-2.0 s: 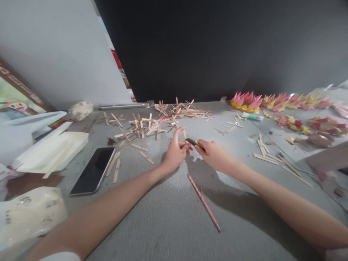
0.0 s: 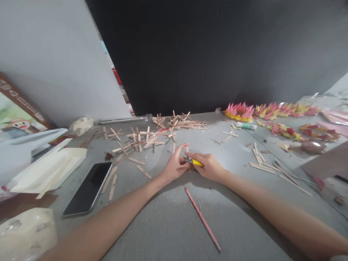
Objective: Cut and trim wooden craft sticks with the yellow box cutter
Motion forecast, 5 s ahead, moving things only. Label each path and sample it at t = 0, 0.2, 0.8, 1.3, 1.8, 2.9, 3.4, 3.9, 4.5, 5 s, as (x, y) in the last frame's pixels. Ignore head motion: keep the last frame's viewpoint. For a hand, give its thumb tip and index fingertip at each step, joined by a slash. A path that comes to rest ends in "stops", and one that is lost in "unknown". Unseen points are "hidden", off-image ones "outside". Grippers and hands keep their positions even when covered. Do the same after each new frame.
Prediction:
yellow and black box cutter: (196, 162) (196, 164) (196, 161) (195, 160) (199, 158) (196, 162) (194, 161) (195, 163) (195, 163) (203, 153)
wooden craft stick: (188, 152) (187, 152) (189, 153) (185, 152) (180, 151) (182, 151) (182, 149) stops
left hand: (194, 165)/(189, 146) (192, 168)/(189, 147) (194, 167)/(191, 148) (193, 159)/(185, 145) (187, 153)/(178, 141) (189, 155)/(179, 141) (190, 157)/(179, 141) (191, 155)/(181, 141) (191, 155)/(181, 141) (187, 152)/(184, 146)
right hand: (193, 164)/(185, 155) (194, 165)/(185, 158) (193, 162)/(188, 160) (194, 161)/(189, 158) (191, 158)/(190, 159) (193, 162)/(187, 159) (191, 164)/(186, 160) (192, 164)/(186, 161) (193, 165)/(187, 162) (196, 154)/(194, 150)

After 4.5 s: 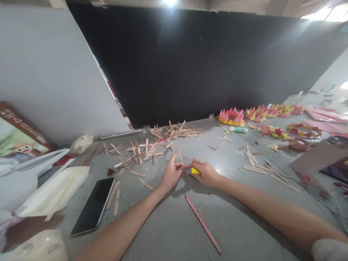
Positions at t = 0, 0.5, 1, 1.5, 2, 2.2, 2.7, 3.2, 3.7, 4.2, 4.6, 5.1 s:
yellow and black box cutter: (194, 171) (201, 161) (203, 154) (197, 159) (195, 162) (193, 163) (192, 164) (193, 164) (193, 165) (196, 160) (195, 162) (194, 159)
wooden craft stick: (181, 159) (180, 157) (178, 158) (176, 155) (173, 155) (174, 157) (175, 157) (177, 158) (178, 157) (177, 157) (177, 156) (181, 157)
left hand: (189, 164)/(179, 151) (186, 161)/(183, 156) (184, 160)/(180, 155) (184, 160)/(174, 150) (182, 160)/(173, 150) (180, 162)/(175, 152) (181, 159)/(176, 151) (185, 164)/(177, 151) (185, 164)/(179, 150) (184, 162)/(177, 150) (182, 159)/(180, 157) (182, 159)/(179, 162)
right hand: (192, 173)/(186, 170) (194, 162)/(192, 159) (197, 155)/(200, 152) (194, 160)/(191, 157) (191, 165)/(188, 158) (191, 166)/(188, 161) (192, 168)/(187, 163) (192, 168)/(187, 162) (193, 168)/(187, 162) (196, 163)/(190, 156) (195, 165)/(188, 160) (196, 162)/(192, 157)

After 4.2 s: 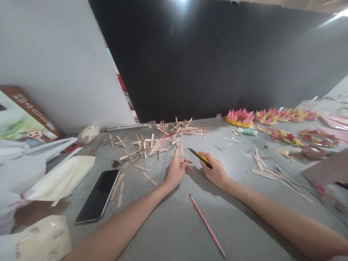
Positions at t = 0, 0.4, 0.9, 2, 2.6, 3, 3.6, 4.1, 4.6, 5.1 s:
left hand: (189, 160)/(183, 147) (187, 156)/(185, 154) (189, 156)/(184, 159) stops

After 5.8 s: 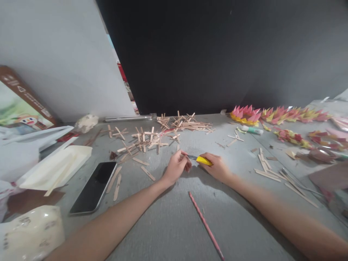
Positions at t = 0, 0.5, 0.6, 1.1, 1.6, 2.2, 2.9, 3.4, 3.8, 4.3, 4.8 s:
yellow and black box cutter: (202, 160) (200, 169) (200, 169) (199, 169) (202, 157) (201, 156) (201, 158) (201, 158) (198, 160) stops
wooden craft stick: (186, 154) (192, 156) (192, 156) (189, 154) (180, 144) (184, 153) (189, 147) (188, 148) stops
left hand: (190, 155)/(187, 157) (193, 155)/(193, 154) (194, 158)/(196, 160) (196, 159)/(197, 164) (187, 151)/(187, 156) (188, 152)/(191, 156) (186, 154)/(190, 159) (187, 154)/(189, 159) (187, 153)/(189, 159) (188, 152)/(189, 160) (188, 152)/(187, 162)
right hand: (200, 162)/(199, 160) (204, 166)/(198, 164) (204, 166)/(198, 165) (200, 169)/(196, 164) (201, 162)/(199, 156) (203, 159)/(196, 150) (202, 161)/(195, 153) (201, 161)/(195, 154) stops

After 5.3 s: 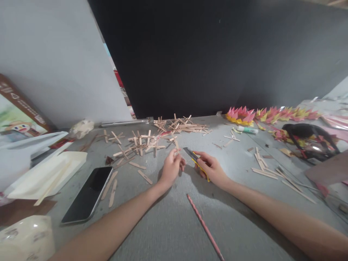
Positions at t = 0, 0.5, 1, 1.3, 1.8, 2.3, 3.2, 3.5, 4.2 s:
yellow and black box cutter: (196, 161) (198, 159) (200, 154) (202, 166) (199, 167) (199, 165) (196, 163) (196, 164) (202, 160)
wooden craft stick: (177, 146) (179, 149) (181, 149) (193, 164) (192, 164) (192, 167) (191, 159) (190, 159) (191, 151)
left hand: (183, 152)/(182, 152) (182, 151)/(183, 157) (180, 152)/(184, 155) (194, 166)/(197, 166) (193, 170)/(196, 163) (193, 168)/(196, 162) (197, 166)/(195, 161) (198, 166)/(194, 160) (188, 155)/(188, 156)
right hand: (197, 160)/(192, 154) (197, 158)/(192, 155) (198, 158)/(196, 158) (197, 166)/(193, 164) (197, 166)/(193, 165) (196, 166)/(193, 166) (195, 165)/(194, 164) (196, 167)/(195, 166) (198, 161)/(197, 161)

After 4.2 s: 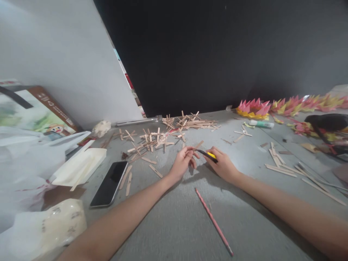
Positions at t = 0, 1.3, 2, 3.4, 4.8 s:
yellow and black box cutter: (209, 155) (210, 152) (205, 156) (208, 152) (215, 146)
wooden craft stick: (198, 146) (184, 143) (187, 145) (186, 143) (191, 152)
left hand: (195, 150)/(195, 151) (190, 146)/(191, 150) (193, 148)/(192, 142) (190, 146)/(189, 153) (196, 151)/(197, 157)
right hand: (205, 156)/(204, 156) (210, 155)/(209, 147) (206, 159)/(199, 151) (208, 156)/(204, 148) (214, 151)/(211, 147)

